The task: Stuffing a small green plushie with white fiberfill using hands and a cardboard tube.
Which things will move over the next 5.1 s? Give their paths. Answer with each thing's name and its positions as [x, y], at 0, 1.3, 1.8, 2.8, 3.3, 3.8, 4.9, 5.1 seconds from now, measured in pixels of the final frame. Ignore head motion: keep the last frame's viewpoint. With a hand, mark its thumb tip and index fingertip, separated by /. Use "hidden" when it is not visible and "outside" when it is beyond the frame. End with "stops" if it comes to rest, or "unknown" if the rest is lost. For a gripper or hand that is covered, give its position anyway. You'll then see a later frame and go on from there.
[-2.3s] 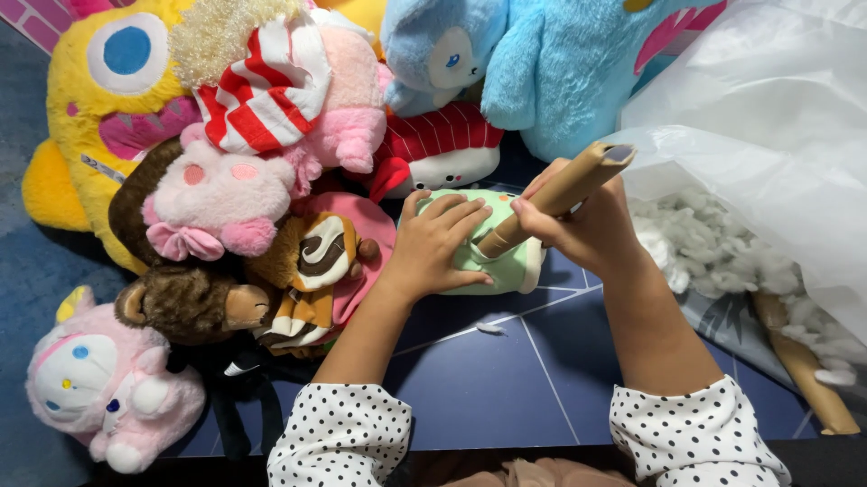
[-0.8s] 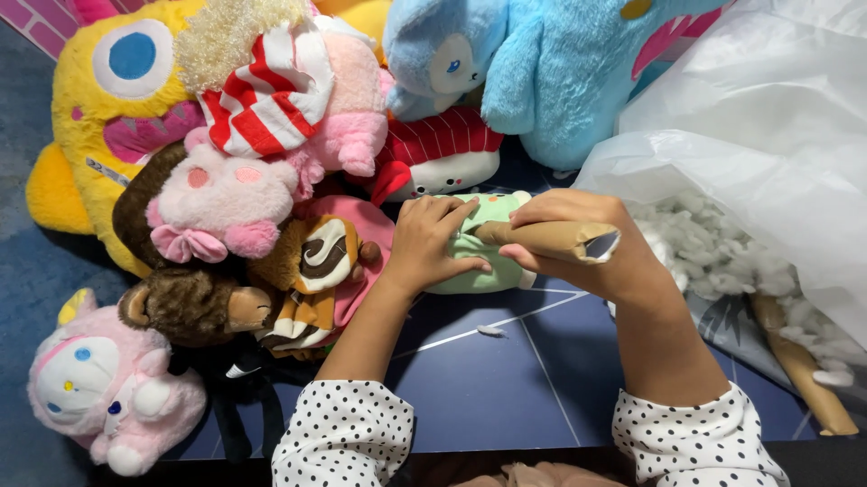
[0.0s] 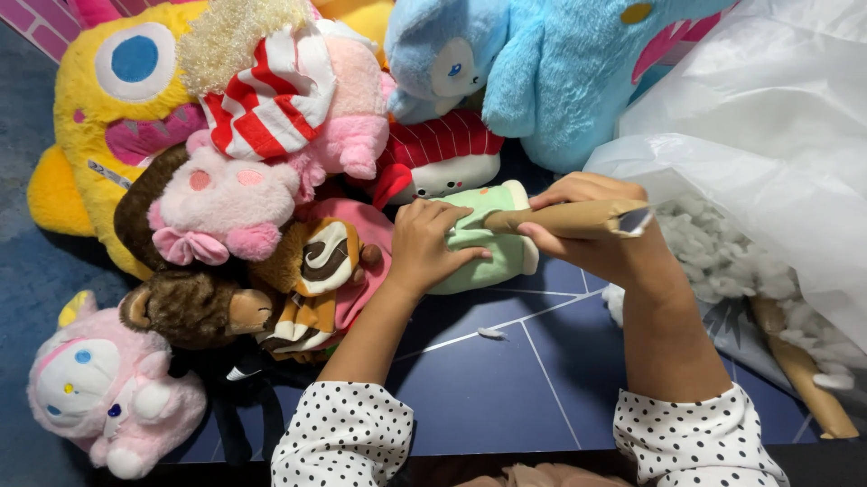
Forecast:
small green plushie: [474, 239] [486, 270] [488, 258] [492, 252] [491, 254] [492, 262] [474, 269] [484, 259]
brown cardboard tube: [564, 221] [485, 196] [551, 240] [574, 226] [578, 174] [527, 185] [542, 221] [572, 196]
left hand: [488, 256]/[469, 212] [487, 239]/[469, 248] [489, 236]/[470, 240] [496, 239]/[484, 223] [482, 232]/[475, 233] [494, 245]/[481, 241] [451, 216]/[454, 220] [452, 213]/[457, 214]
right hand: [527, 226]/[532, 208] [480, 244]/[494, 234] [501, 251]/[513, 245] [525, 250]/[526, 224] [521, 190]/[537, 190] [496, 225]/[502, 221] [491, 251]/[482, 226] [540, 214]/[526, 190]

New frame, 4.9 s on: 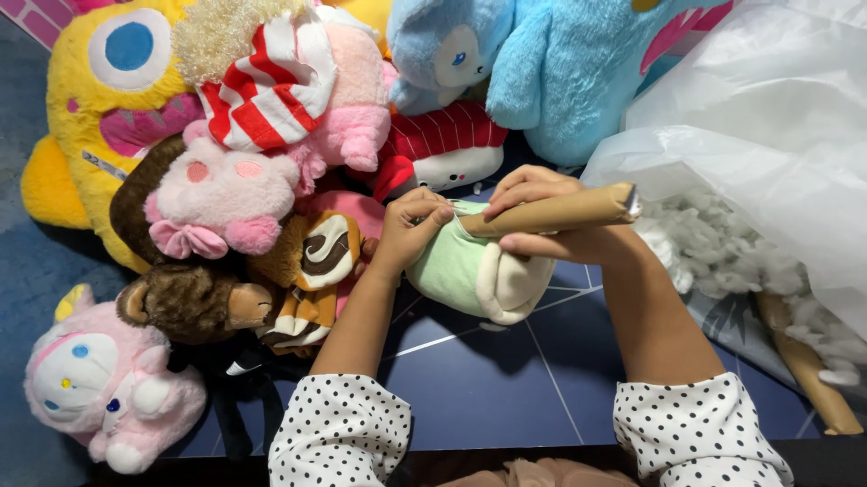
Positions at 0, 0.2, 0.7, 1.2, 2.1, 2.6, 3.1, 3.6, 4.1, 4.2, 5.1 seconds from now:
small green plushie: [477, 262] [487, 253] [482, 264] [517, 239] [486, 227] [487, 208] [471, 203] [452, 198] [462, 208] [464, 210] [471, 216]
brown cardboard tube: [549, 214] [580, 189] [521, 226] [586, 167] [570, 177] [615, 142] [609, 144] [542, 175] [579, 151] [565, 155] [601, 164]
left hand: [453, 208]/[457, 213] [455, 206]/[460, 206] [471, 211]/[474, 214] [462, 265]/[449, 182] [459, 248]/[431, 164] [430, 244]/[421, 165] [428, 229]/[419, 177] [434, 205]/[420, 180] [419, 203]/[418, 186] [419, 203]/[421, 188] [439, 214]/[426, 186]
right hand: [496, 245]/[487, 219] [547, 207]/[533, 183] [480, 245]/[474, 222] [552, 191]/[551, 160] [536, 199]/[540, 177] [604, 129]/[604, 139] [588, 132]/[591, 139] [500, 185]/[516, 162] [563, 146]/[567, 141] [545, 151]/[548, 145] [566, 167]/[579, 153]

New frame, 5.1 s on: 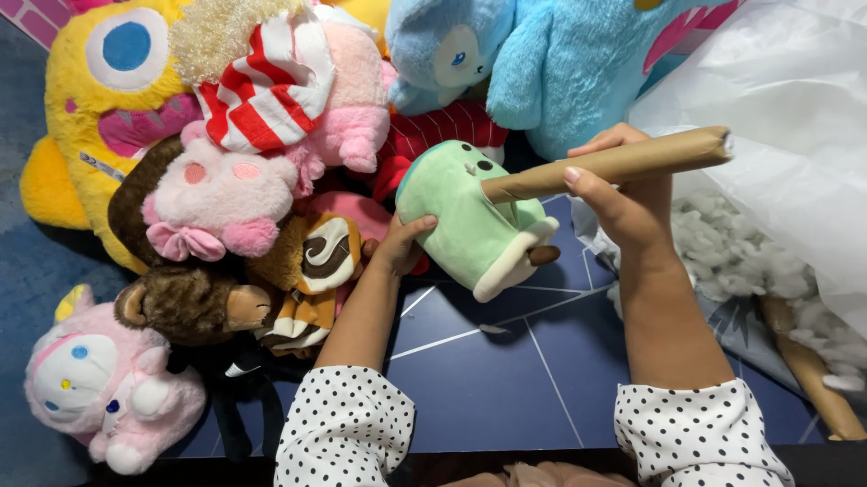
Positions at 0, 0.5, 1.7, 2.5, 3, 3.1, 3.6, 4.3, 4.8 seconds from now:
small green plushie: [473, 218] [475, 220] [483, 220] [484, 249] [496, 246] [497, 248] [504, 250] [514, 248] [515, 248]
brown cardboard tube: [603, 166] [574, 185] [549, 183] [540, 180] [570, 171] stops
left hand: [441, 215]/[427, 187] [433, 208]/[409, 182] [485, 249]/[422, 165] [487, 301]/[485, 193] [515, 275]/[480, 213] [521, 275]/[485, 220] [501, 243]/[496, 223] [509, 247]/[502, 231] [504, 240]/[499, 234]
right hand: [568, 169]/[581, 155] [526, 191]/[539, 178] [506, 189]/[537, 193] [526, 199]/[542, 168] [519, 293]/[510, 194] [523, 281]/[515, 203] [528, 274]/[521, 231] [544, 243]/[552, 234] [634, 287]/[652, 220]

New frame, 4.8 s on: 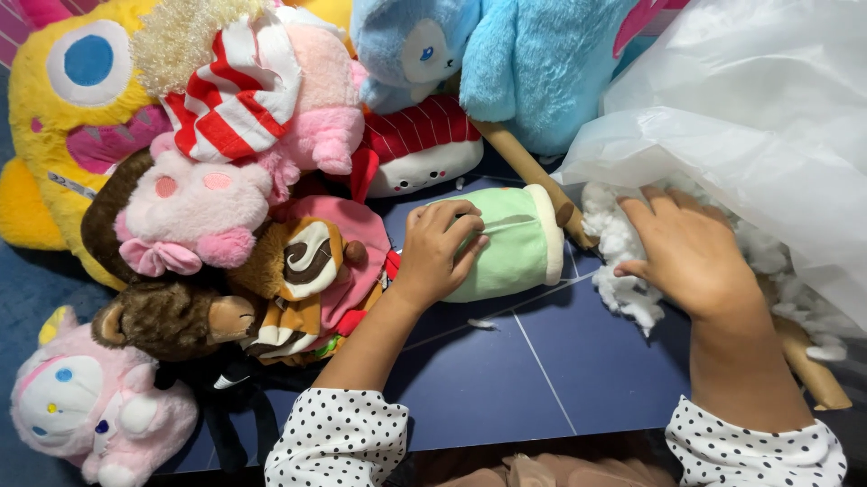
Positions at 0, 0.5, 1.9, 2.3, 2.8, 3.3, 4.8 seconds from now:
small tuft of white fiberfill: [616, 237] [593, 232] [495, 233] [501, 240] [510, 232] [501, 232] hidden
left hand: [484, 236]/[478, 231] [482, 237]/[477, 231] [484, 241]/[482, 241] [486, 241]/[484, 242] [487, 240]/[484, 242] [484, 239]/[481, 239] [502, 285]/[488, 228]
right hand: [617, 274]/[631, 206] [605, 238]/[580, 210] [506, 250]/[494, 230] [505, 243]/[493, 235] [503, 243]/[497, 225] [514, 234]/[499, 221] [513, 253]/[502, 253]

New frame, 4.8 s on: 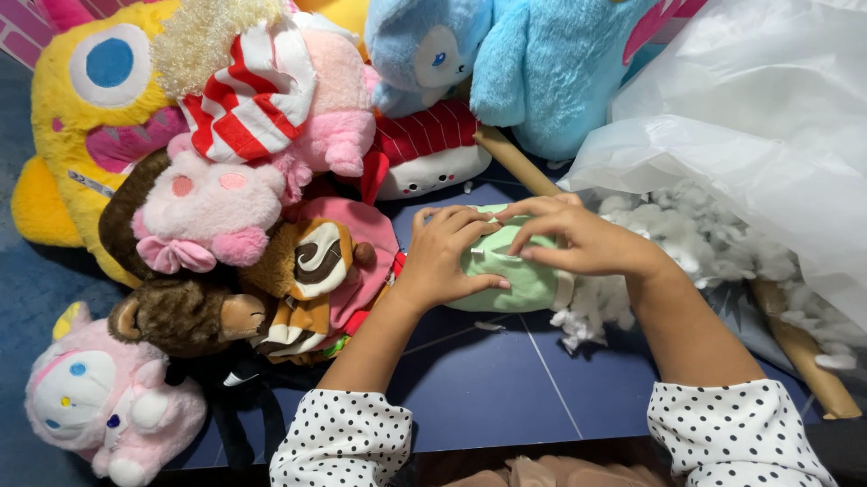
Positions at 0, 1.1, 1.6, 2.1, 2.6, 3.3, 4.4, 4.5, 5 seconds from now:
long clump of white fiberfill: hidden hidden hidden hidden [606, 271] [539, 218] [561, 181] [551, 181] [511, 249]
left hand: [510, 288]/[497, 231] [514, 283]/[500, 245] [512, 280]/[498, 242] [508, 268]/[497, 242] [507, 260]/[488, 230] [504, 262]/[488, 228] [510, 274]/[513, 246] [513, 273]/[514, 250] [507, 271]/[484, 251]
right hand: [522, 257]/[511, 256] [512, 251]/[502, 227] [526, 263]/[514, 219] [531, 250]/[512, 217] [630, 318]/[621, 250] [541, 227]/[549, 189] [579, 191]/[580, 174] [563, 193]/[565, 177] [530, 241]/[511, 230]

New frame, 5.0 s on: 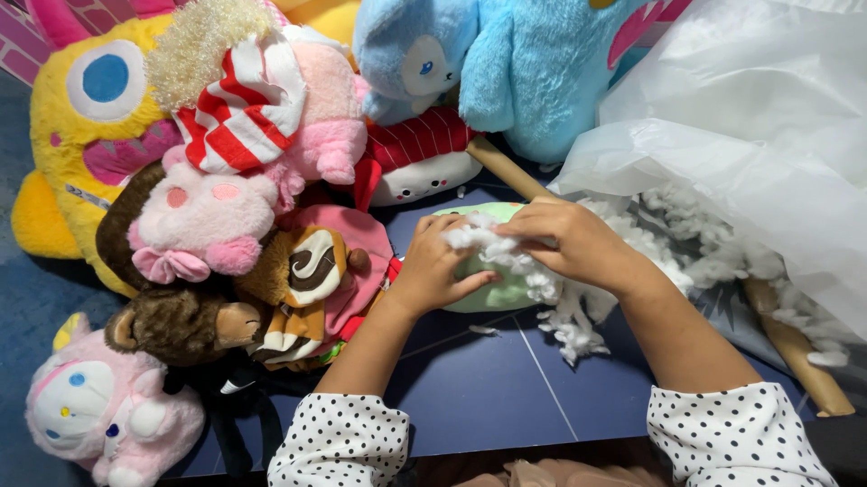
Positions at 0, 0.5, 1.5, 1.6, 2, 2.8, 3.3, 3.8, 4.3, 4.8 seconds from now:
long clump of white fiberfill: [501, 252] [527, 269] [517, 266] [520, 270] [523, 284] [518, 286] [509, 267] [521, 261] [533, 255] hidden
left hand: [498, 273]/[475, 254] [508, 286]/[513, 244] [504, 283]/[485, 222] [508, 285]/[491, 228] [515, 295]/[510, 242] [512, 286]/[506, 243] [505, 274]/[491, 233] [513, 285]/[502, 244] [508, 274]/[494, 242] [512, 276]/[501, 243]
right hand: [520, 243]/[500, 233] [517, 242]/[515, 201] [509, 255]/[518, 245] [511, 258]/[519, 221] [512, 240]/[517, 230] [508, 245]/[518, 230] [520, 281]/[521, 261] [530, 257]/[530, 211] [531, 263]/[526, 220] [533, 246]/[528, 218]

